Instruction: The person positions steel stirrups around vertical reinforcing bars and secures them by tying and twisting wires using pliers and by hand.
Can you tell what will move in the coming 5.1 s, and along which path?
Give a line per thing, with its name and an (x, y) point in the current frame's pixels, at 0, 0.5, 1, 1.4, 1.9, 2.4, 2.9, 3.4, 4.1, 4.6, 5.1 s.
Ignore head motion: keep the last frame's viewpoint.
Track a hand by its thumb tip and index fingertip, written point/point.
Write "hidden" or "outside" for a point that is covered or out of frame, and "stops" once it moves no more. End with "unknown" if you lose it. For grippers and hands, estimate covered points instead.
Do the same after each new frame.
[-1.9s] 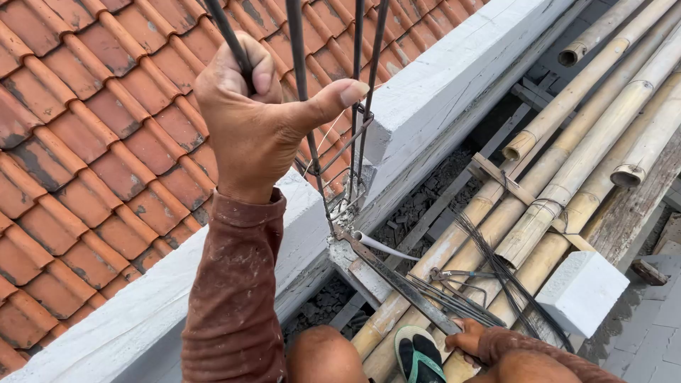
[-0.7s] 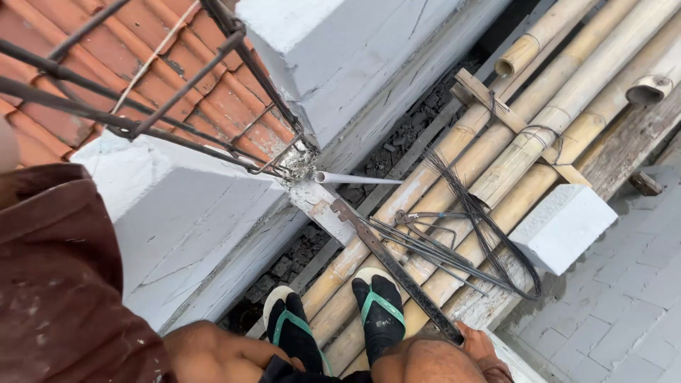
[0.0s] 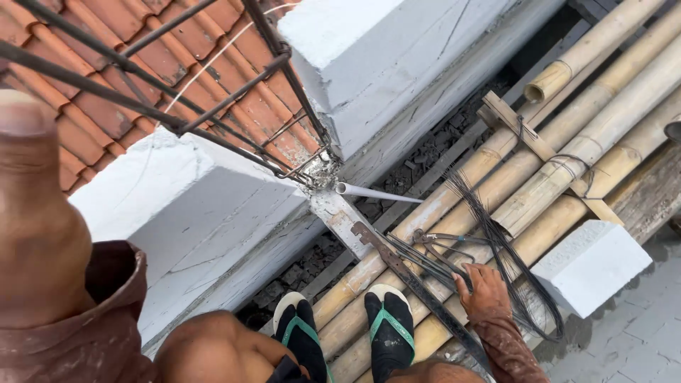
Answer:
steel pincer pliers with blue bands: (441, 246) (439, 257) (442, 275) (547, 329) outside (0, 344) outside hidden (148, 240) (307, 138) (229, 240)
left hand: (178, 174)/(122, 133) (154, 157)/(55, 55) (138, 67)/outside (114, 68)/outside (33, 56)/outside (243, 201)/(266, 240) (234, 181)/(247, 223) (176, 150)/(129, 85) (227, 119)/(175, 63) (226, 107)/(187, 57) (227, 130)/(178, 58)
right hand: (455, 276)/(463, 263) (462, 274)/(465, 267) (460, 262)/(478, 268) (567, 297)/(553, 234) (464, 276)/(444, 211) (277, 268)/(256, 264) (264, 276)/(212, 244) (284, 332)/(245, 303) (386, 254)/(373, 237) (414, 147)/(381, 105) (350, 245)/(348, 221)

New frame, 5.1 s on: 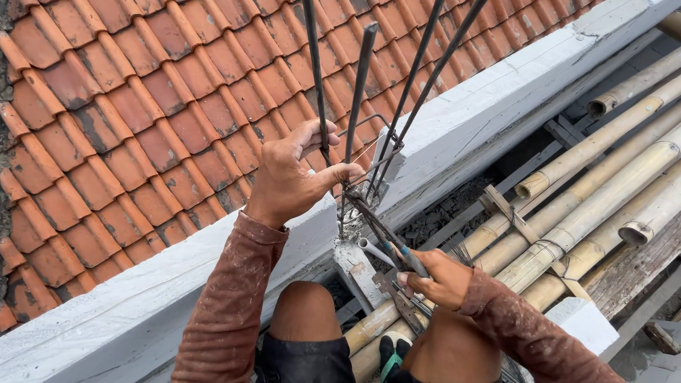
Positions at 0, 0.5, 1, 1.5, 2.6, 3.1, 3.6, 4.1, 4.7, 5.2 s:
steel pincer pliers with blue bands: (385, 237) (359, 244) (417, 250) (429, 246) (436, 256) (441, 166) (419, 115) (442, 131) stops
thin white string: (364, 152) (364, 152) (357, 153) (346, 156) (342, 137) hidden hidden hidden hidden hidden
left hand: (362, 173)/(335, 126) (350, 166)/(308, 118) (336, 184)/(330, 181) (321, 182)/(315, 184) (299, 179)/(285, 175) (320, 186)/(320, 179) (322, 185)/(322, 181) (317, 177)/(313, 172) (318, 196)/(316, 186) (325, 191)/(322, 182)
right hand: (399, 270)/(394, 252) (377, 306)/(363, 253) (402, 298)/(408, 243) (410, 291)/(418, 244) (411, 288)/(423, 243) (434, 194)/(454, 154) (416, 138)/(415, 118) (354, 201)/(343, 185) (331, 187)/(318, 181) (332, 188)/(324, 183)

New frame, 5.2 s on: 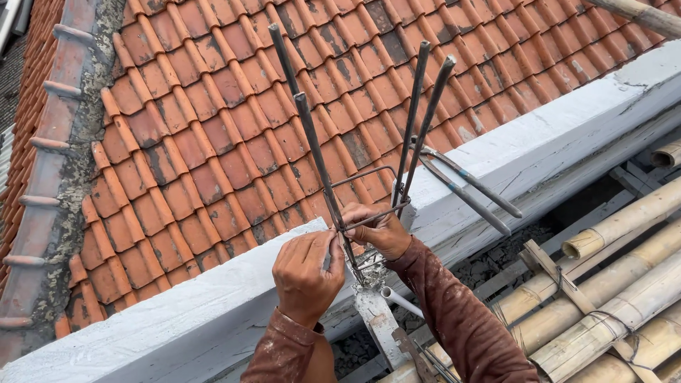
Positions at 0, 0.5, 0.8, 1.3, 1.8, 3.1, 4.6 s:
left hand: (337, 239)/(333, 229) (341, 228)/(339, 220) (348, 234)/(347, 226) (360, 218)/(355, 206) (355, 212)/(348, 206) (344, 229)/(349, 234) (346, 242)/(340, 242)
right hand: (348, 233)/(340, 227) (353, 227)/(341, 220) (360, 231)/(351, 226) (360, 225)/(355, 222) (355, 241)/(358, 231) (353, 220)/(354, 215) (351, 232)/(349, 227)

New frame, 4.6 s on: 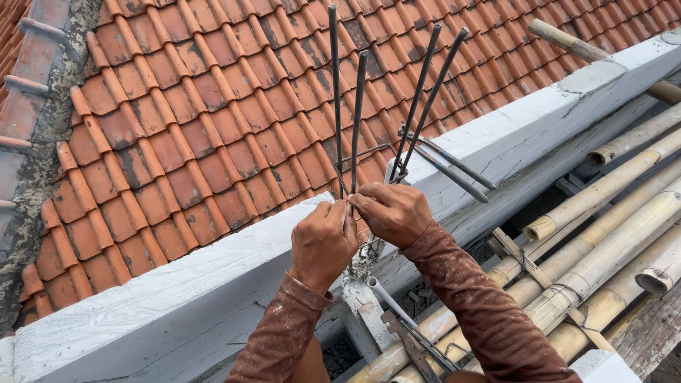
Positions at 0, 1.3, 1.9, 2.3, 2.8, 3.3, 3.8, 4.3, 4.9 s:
steel pincer pliers with blue bands: (446, 163) (463, 151) (429, 192) (427, 185) (433, 196) (420, 214) (462, 177) (442, 195) (433, 184)
left hand: (352, 209)/(346, 211) (304, 299)/(298, 298) (350, 216)/(335, 195) (357, 192)/(305, 135) (360, 193)/(340, 147) (359, 194)/(346, 146) (365, 193)/(354, 145) (365, 195)/(352, 148) (366, 187)/(340, 140)
right hand: (355, 202)/(354, 196) (452, 190)/(455, 173) (446, 220)/(439, 189) (452, 210)/(443, 181) (447, 228)/(458, 235) (421, 239)/(415, 246) (479, 200)/(508, 216) (462, 216)/(462, 215) (447, 203)/(436, 187)

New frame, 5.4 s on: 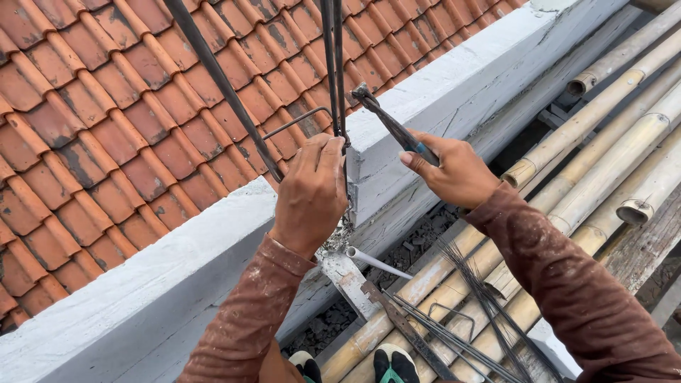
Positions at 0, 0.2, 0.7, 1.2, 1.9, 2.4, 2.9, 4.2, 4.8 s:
steel pincer pliers with blue bands: (394, 128) (392, 120) (378, 118) (392, 124) (392, 124) (392, 124) (392, 124) (398, 151) (395, 195)
left hand: (341, 157)/(338, 135) (346, 153)/(336, 134) (347, 156)/(338, 137) (341, 155)/(336, 137) (336, 150)/(334, 135) (329, 142)/(335, 137) (335, 146)/(335, 143) (339, 174)/(343, 167) (343, 175)/(347, 169)
right hand: (403, 157)/(405, 132) (395, 148)/(404, 116) (380, 133)/(382, 110) (359, 149)/(347, 139) (361, 157)/(347, 132) (337, 128)/(336, 123) (339, 126)/(340, 122) (401, 189)/(397, 165) (413, 222)/(393, 197)

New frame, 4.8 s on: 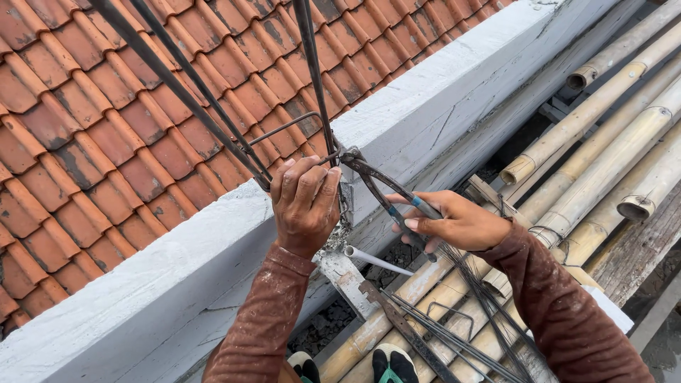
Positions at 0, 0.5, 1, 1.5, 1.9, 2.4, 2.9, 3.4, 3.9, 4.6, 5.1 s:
steel pincer pliers with blue bands: (392, 195) (392, 185) (390, 183) (375, 216) (350, 231) (356, 221) (356, 242) (367, 256) (408, 193) (442, 234) (470, 243)
left hand: (335, 176)/(339, 170) (336, 177)/(339, 170) (336, 176)/(338, 170) (335, 174)/(332, 169) (337, 170)/(335, 166) (334, 153)/(331, 156) (349, 167)/(352, 165) (346, 208)/(337, 194) (347, 170)/(348, 170) (332, 177)/(331, 188) (368, 154)/(368, 158)
right hand: (409, 223)/(389, 197) (415, 215)/(391, 191) (414, 210)/(388, 184) (390, 241)/(359, 221) (339, 257)/(323, 265) (360, 247)/(334, 236) (337, 250)/(333, 251) (372, 275)/(359, 252) (397, 230)/(394, 197) (429, 265)/(427, 230) (459, 272)/(451, 246)

